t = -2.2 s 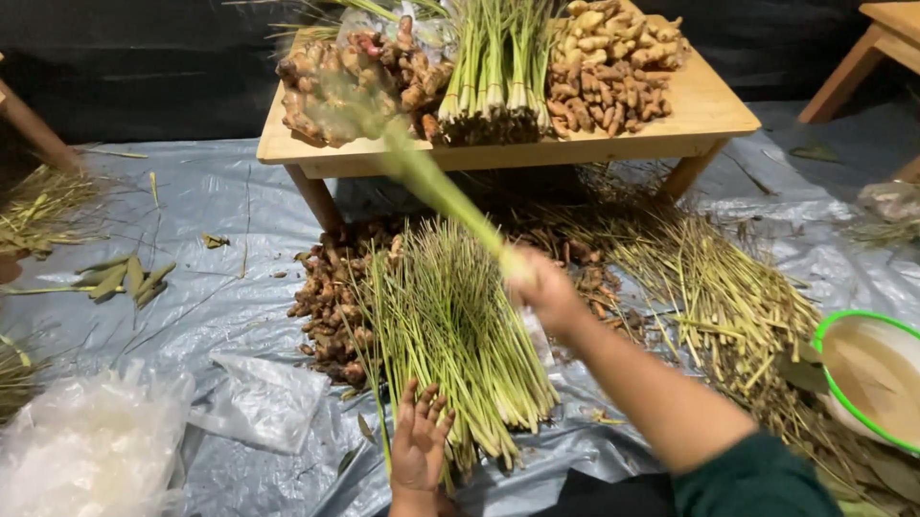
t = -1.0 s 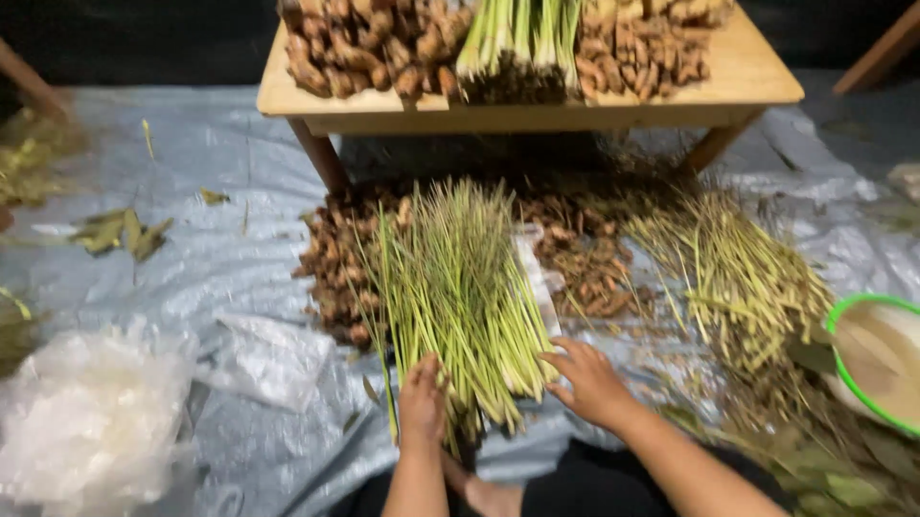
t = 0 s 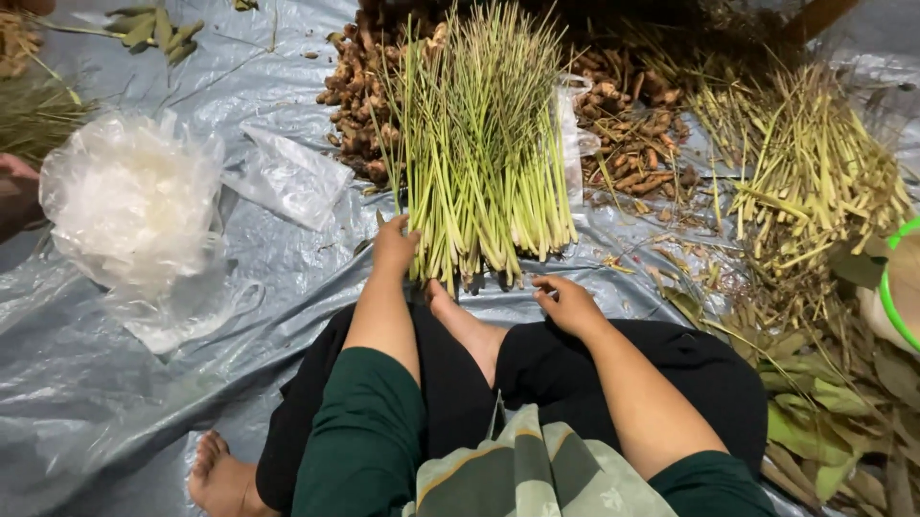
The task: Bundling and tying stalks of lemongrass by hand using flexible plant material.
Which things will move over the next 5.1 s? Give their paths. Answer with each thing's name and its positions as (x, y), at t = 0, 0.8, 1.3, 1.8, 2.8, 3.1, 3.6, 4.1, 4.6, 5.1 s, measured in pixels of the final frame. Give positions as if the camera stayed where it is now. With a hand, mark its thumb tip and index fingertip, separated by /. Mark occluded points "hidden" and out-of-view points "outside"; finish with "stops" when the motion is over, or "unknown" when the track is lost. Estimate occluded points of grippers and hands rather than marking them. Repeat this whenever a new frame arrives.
left hand: (418, 234)/(407, 220) (423, 245)/(416, 244) (430, 245)/(417, 239) (435, 245)/(420, 237) (432, 233)/(423, 235) (440, 234)/(422, 236) (428, 230)/(422, 233) (427, 224)/(425, 232) (423, 237)/(419, 233) (426, 230)/(418, 231)

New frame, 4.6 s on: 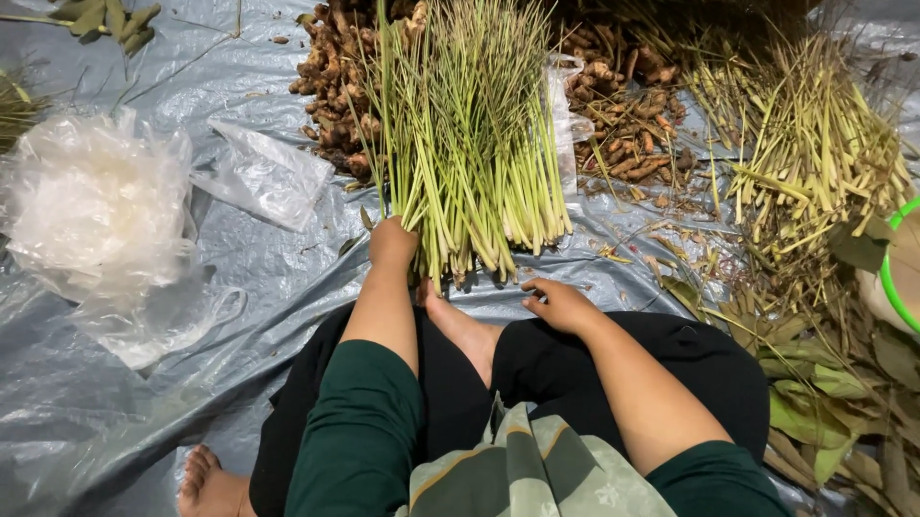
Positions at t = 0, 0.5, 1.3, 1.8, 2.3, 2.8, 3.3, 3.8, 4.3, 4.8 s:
small bunch of lemongrass stalks: (390, 141) (391, 149) (441, 209) (427, 284) (360, 296) (385, 270) (374, 276) (379, 283) (274, 392) (258, 304)
few loose lemongrass stalks: hidden hidden (473, 251) (489, 257) (491, 278) (491, 278) (491, 278) (491, 278) hidden hidden
left hand: (411, 235)/(407, 231) (413, 227)/(405, 228) (453, 270)/(452, 280) (426, 343)/(431, 359) (398, 371)/(406, 393) (444, 357)/(453, 359) (464, 359)/(439, 384) (434, 343)/(431, 347) (378, 366)/(392, 373) (431, 352)/(433, 345)
right hand: (529, 304)/(525, 292) (528, 304)/(524, 292) (516, 285)/(482, 301) (514, 277)/(496, 283) (530, 266)/(528, 269) (496, 369)/(477, 376) (494, 353)/(484, 340) (478, 355)/(473, 349) (479, 340)/(452, 338) (448, 380)/(457, 366)

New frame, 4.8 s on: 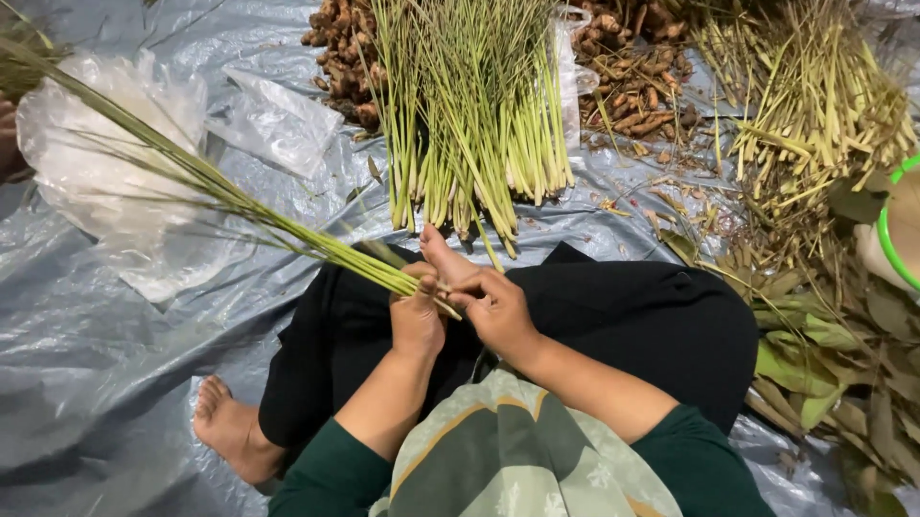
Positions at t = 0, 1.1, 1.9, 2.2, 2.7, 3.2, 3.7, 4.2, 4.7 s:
small bunch of lemongrass stalks: (266, 215) (278, 307) (405, 406) (411, 392) (419, 385) (408, 392) (412, 392) (408, 391) (417, 386)
left hand: (427, 276)/(430, 274) (461, 283)/(463, 299) (470, 366)/(460, 376) (510, 349)/(488, 341) (499, 333)/(480, 340) (490, 335)/(475, 326) (482, 338)/(479, 341) (487, 339)/(482, 337) (470, 315)/(465, 322)
right hand: (442, 301)/(451, 288) (468, 273)/(457, 308) (464, 323)/(482, 330) (499, 267)/(471, 275) (474, 302)/(461, 277) (468, 295)/(479, 309) (469, 283)/(437, 300) (479, 302)/(477, 312) (493, 272)/(481, 264)

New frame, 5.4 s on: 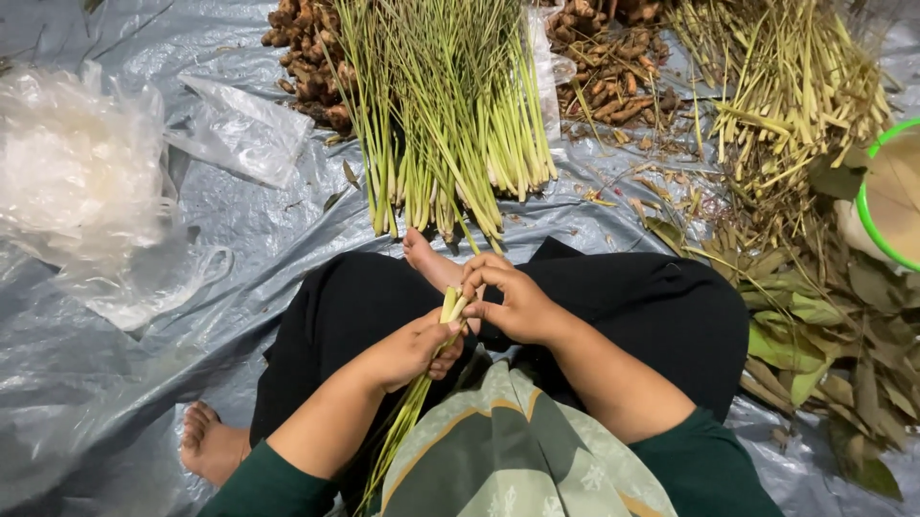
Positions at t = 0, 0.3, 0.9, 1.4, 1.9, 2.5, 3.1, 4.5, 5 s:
small bunch of lemongrass stalks: (413, 402) (411, 400) (404, 407) (414, 397) (412, 389) (405, 399) (298, 233) (378, 248) (395, 248)
thin tying band: hidden hidden hidden hidden hidden hidden hidden (591, 190) (580, 208)
left hand: (455, 323)/(472, 318) (454, 324)/(471, 321) (470, 339)/(465, 339) (479, 327)/(481, 332) (480, 322)/(483, 324) (478, 325)/(481, 329) (419, 242)/(405, 223) (471, 236)/(470, 211) (497, 238)/(499, 218)
right hand: (463, 310)/(469, 300) (465, 303)/(468, 297) (454, 303)/(433, 299) (472, 279)/(482, 299) (470, 284)/(476, 299) (464, 284)/(474, 298) (614, 199)/(610, 189) (602, 184)/(604, 185) (577, 212)/(580, 206)

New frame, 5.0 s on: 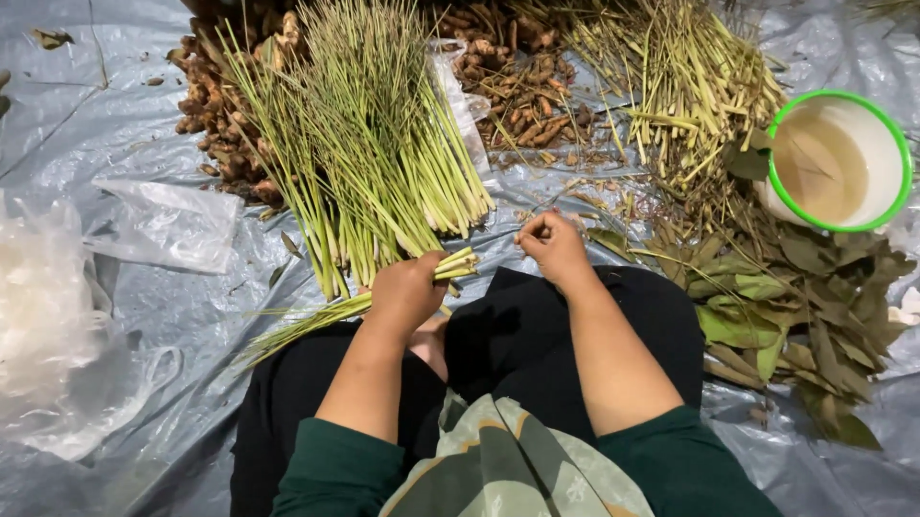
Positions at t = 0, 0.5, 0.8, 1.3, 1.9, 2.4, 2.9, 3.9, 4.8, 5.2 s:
small bunch of lemongrass stalks: (342, 310) (344, 317) (353, 316) (353, 316) (352, 310) (349, 311) (352, 332) (326, 332) (358, 306) (339, 318)
thin tying band: (520, 234) (504, 243) (476, 265) (474, 267) (467, 263) (474, 267) (462, 284) (435, 270) (463, 276) (461, 282)
left hand: (443, 280)/(442, 260) (444, 288)/(443, 266) (452, 286)/(452, 266) (448, 283)/(452, 271) (435, 277)/(434, 270) (438, 285)/(436, 269) (447, 306)/(446, 281) (428, 265)/(415, 266) (458, 278)/(447, 274) (445, 286)/(444, 284)
right hand: (519, 239)/(520, 232) (500, 246)/(502, 230) (475, 266)/(473, 248) (469, 265)/(469, 247) (478, 258)/(484, 278) (485, 267)/(487, 205) (456, 300)/(461, 259) (451, 291)/(457, 293) (515, 280)/(484, 240) (460, 299)/(460, 272)

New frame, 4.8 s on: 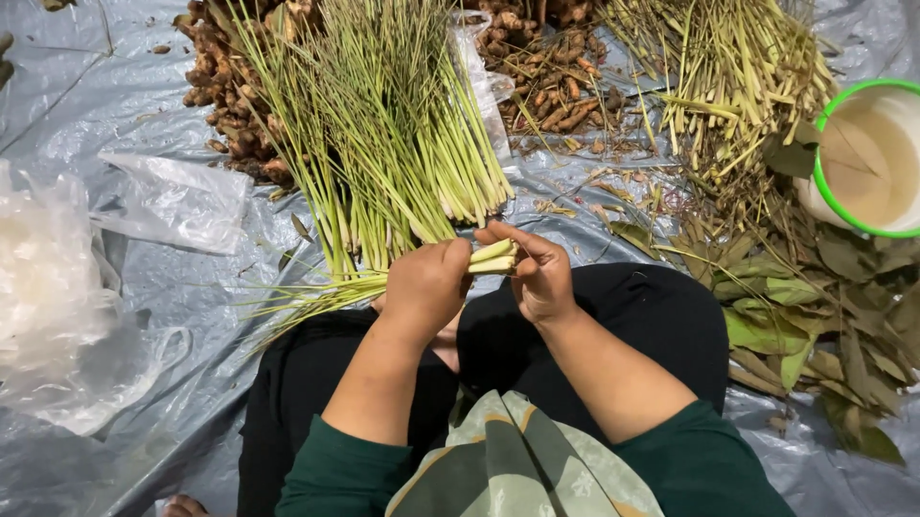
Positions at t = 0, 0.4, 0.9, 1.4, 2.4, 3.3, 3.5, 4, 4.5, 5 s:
small bunch of lemongrass stalks: (367, 289) (347, 300) (362, 185) (339, 176) (353, 185) (338, 187) (323, 217) (328, 214) (313, 221) (303, 227)
thin tying band: (474, 261) (471, 268) (474, 245) (457, 274) (449, 304) (442, 300) (436, 298) (443, 301) (434, 293) (439, 283)
left hand: (468, 263)/(457, 260) (455, 271)/(453, 269) (430, 250)/(429, 228) (415, 230)/(414, 220) (398, 225)/(405, 250) (385, 222)/(399, 242) (347, 226)/(373, 253) (365, 221)/(379, 265) (343, 228)/(363, 271) (299, 216)/(331, 246)
right hand: (528, 268)/(497, 225) (470, 285)/(471, 258) (473, 261)/(471, 247) (456, 297)/(460, 286) (455, 294)/(459, 317) (444, 298)/(445, 313) (440, 326)/(435, 311) (436, 312)/(435, 310) (441, 304)/(439, 307) (462, 294)/(439, 277)

